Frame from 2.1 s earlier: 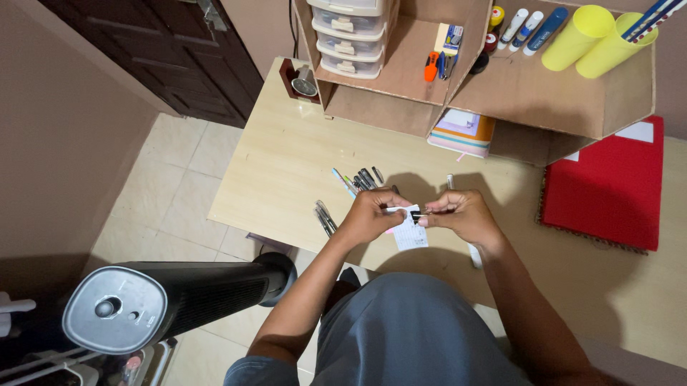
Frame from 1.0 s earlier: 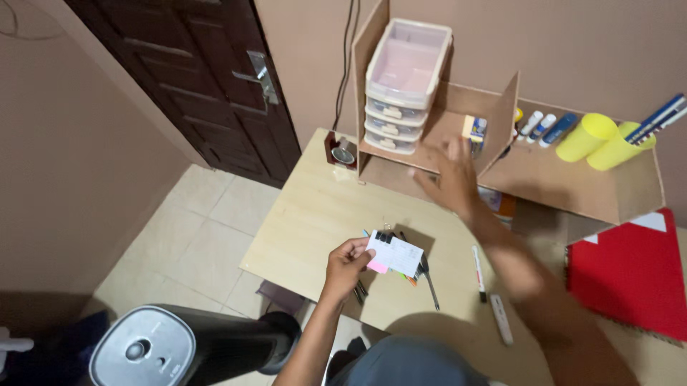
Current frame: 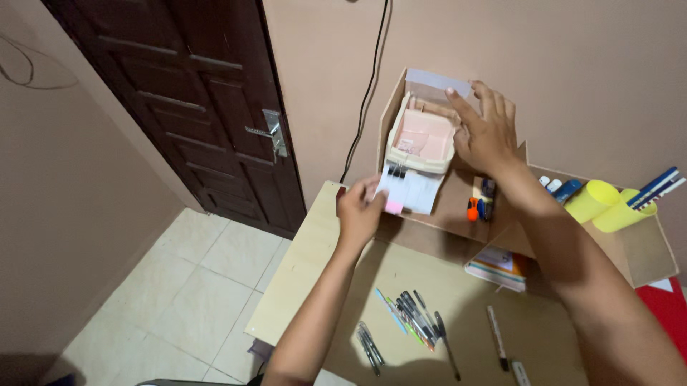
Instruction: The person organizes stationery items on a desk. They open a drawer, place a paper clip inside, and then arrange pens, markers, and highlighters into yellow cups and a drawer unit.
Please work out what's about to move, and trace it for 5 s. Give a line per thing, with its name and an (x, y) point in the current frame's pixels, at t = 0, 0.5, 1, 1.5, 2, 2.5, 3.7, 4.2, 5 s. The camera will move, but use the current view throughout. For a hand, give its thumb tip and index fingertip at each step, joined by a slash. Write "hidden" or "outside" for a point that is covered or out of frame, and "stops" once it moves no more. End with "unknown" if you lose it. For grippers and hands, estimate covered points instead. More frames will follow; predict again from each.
white paper notes with black binder clips: (408, 190) (425, 136) (424, 132) (426, 135) (421, 132) (427, 142) stops
translucent lid of plastic drawer unit: (438, 88) (439, 73) (438, 72) (435, 72) (436, 73) (437, 86) (436, 127) stops
left hand: (384, 192)/(380, 177) (408, 131)/(408, 124) (425, 148)/(407, 136) (433, 148)/(422, 141) (432, 155)/(417, 149) (433, 169)/(420, 153) (422, 190)/(413, 152) (423, 188)/(417, 151) (402, 248)/(386, 218)
right hand: (457, 123)/(446, 90) (459, 114)/(449, 75) (457, 112)/(445, 74) (457, 112)/(445, 74) (458, 113)/(447, 74) (462, 123)/(449, 89) (446, 217)/(439, 189) (448, 283)/(447, 254) (455, 354)/(454, 329)

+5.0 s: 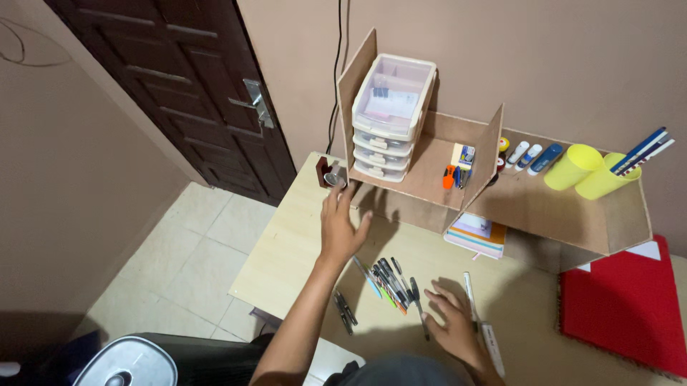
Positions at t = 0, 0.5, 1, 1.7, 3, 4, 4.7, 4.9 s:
white highlighter with teal ends: (493, 348) (493, 348) (493, 348) (493, 348) (527, 369) (535, 361) (643, 255) (686, 200)
left hand: (368, 213)/(350, 183) (355, 302)/(339, 270) (351, 319)/(333, 290) (331, 315)/(328, 302) (385, 320)/(368, 314) (503, 374)/(500, 365) (445, 343)/(440, 325) (429, 334)/(423, 317)
right hand: (425, 315)/(426, 291) (420, 338)/(420, 315) (418, 356)/(420, 345) (464, 368)/(462, 348) (499, 365)/(507, 348) (526, 348)/(519, 333) (672, 259)/(681, 254) outside

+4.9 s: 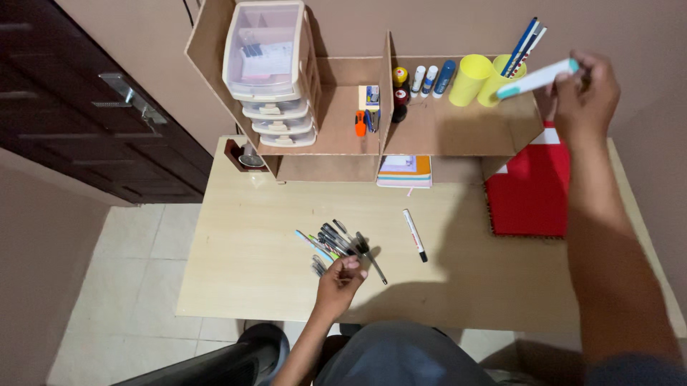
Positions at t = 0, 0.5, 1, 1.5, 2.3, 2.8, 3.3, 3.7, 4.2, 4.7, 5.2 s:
white highlighter with teal ends: (538, 78) (519, 47) (509, 62) stops
white marker with black cap: (415, 235) (415, 235) (415, 235) (415, 235) (413, 239) (459, 192) (590, 34) (554, 18) (524, 39) (515, 50) (514, 47)
left hand: (365, 273)/(358, 259) (370, 267)/(358, 255) (403, 272)/(388, 263) (378, 272)/(367, 264) (349, 280)/(344, 269) (353, 277)/(348, 265) (375, 271)/(370, 258) (380, 271)/(374, 261) (386, 276)/(380, 263) stops
right hand: (569, 78)/(574, 65) (536, 34)/(529, 30) (518, 54)/(516, 47) (510, 91)/(508, 86) (407, 235)/(412, 224) (464, 186)/(467, 165) (607, 26)/outside (556, 17)/outside (524, 40)/(534, 11) (517, 45)/(518, 30) (518, 43)/(519, 27)

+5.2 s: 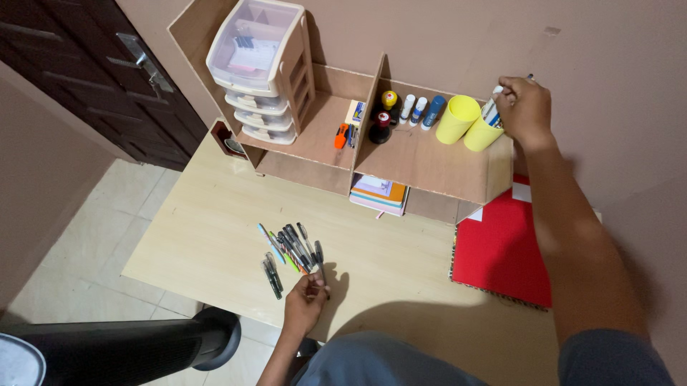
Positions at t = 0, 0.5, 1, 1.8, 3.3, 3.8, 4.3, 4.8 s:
lime green pen: (288, 254) (288, 254) (288, 254) (288, 254) (288, 254) (288, 254) (288, 259) (315, 248)
left hand: (326, 289)/(321, 278) (325, 289)/(321, 277) (327, 292)/(323, 281) (325, 292)/(320, 279) (253, 258)/(251, 250) (263, 229)/(253, 227) (266, 231)/(259, 231) (255, 220)/(253, 224)
right hand: (497, 95)/(500, 80) (539, 101)/(551, 81) (509, 94)/(516, 98) (527, 102)/(532, 105) (324, 273)/(329, 260) (291, 273)/(298, 266) (294, 270)/(300, 270) (319, 266)/(317, 267)

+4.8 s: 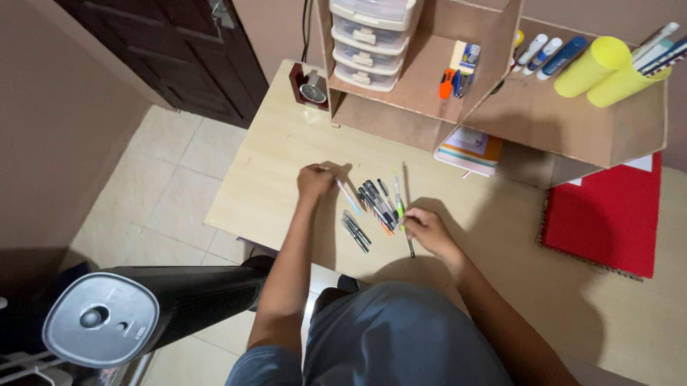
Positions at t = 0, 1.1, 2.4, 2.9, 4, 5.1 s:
light blue pen: (347, 194) (456, 199) (441, 177) (432, 73) (448, 61) (445, 63)
lime green pen: (399, 203) (454, 212) (446, 179) (437, 74) (452, 59) (450, 63)
left hand: (336, 170)/(331, 173) (426, 222)/(424, 217) (432, 201)/(434, 190) (430, 88)/(429, 85) (436, 81)/(436, 78) (332, 208)/(335, 203)
right hand: (404, 222)/(401, 222) (476, 193)/(469, 193) (456, 166)/(452, 166) (465, 221)/(456, 221) (483, 237)/(475, 234) (387, 236)/(399, 236)

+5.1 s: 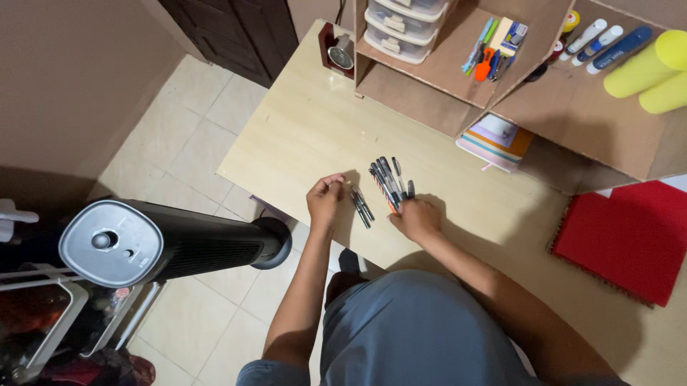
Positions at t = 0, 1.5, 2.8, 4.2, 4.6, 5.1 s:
red and white striped pencil with orange end: (389, 199) (419, 188) (481, 30) (474, 32) stops
left hand: (339, 182)/(342, 177) (374, 174)/(381, 170) (458, 56)/(452, 60) (398, 125)/(433, 117) (434, 153)/(438, 130) (431, 156)/(431, 147)
right hand: (390, 218)/(402, 219) (439, 214)/(436, 213) (491, 213)/(485, 213) (423, 156)/(428, 147) (452, 146)/(442, 148) (436, 155)/(436, 143)

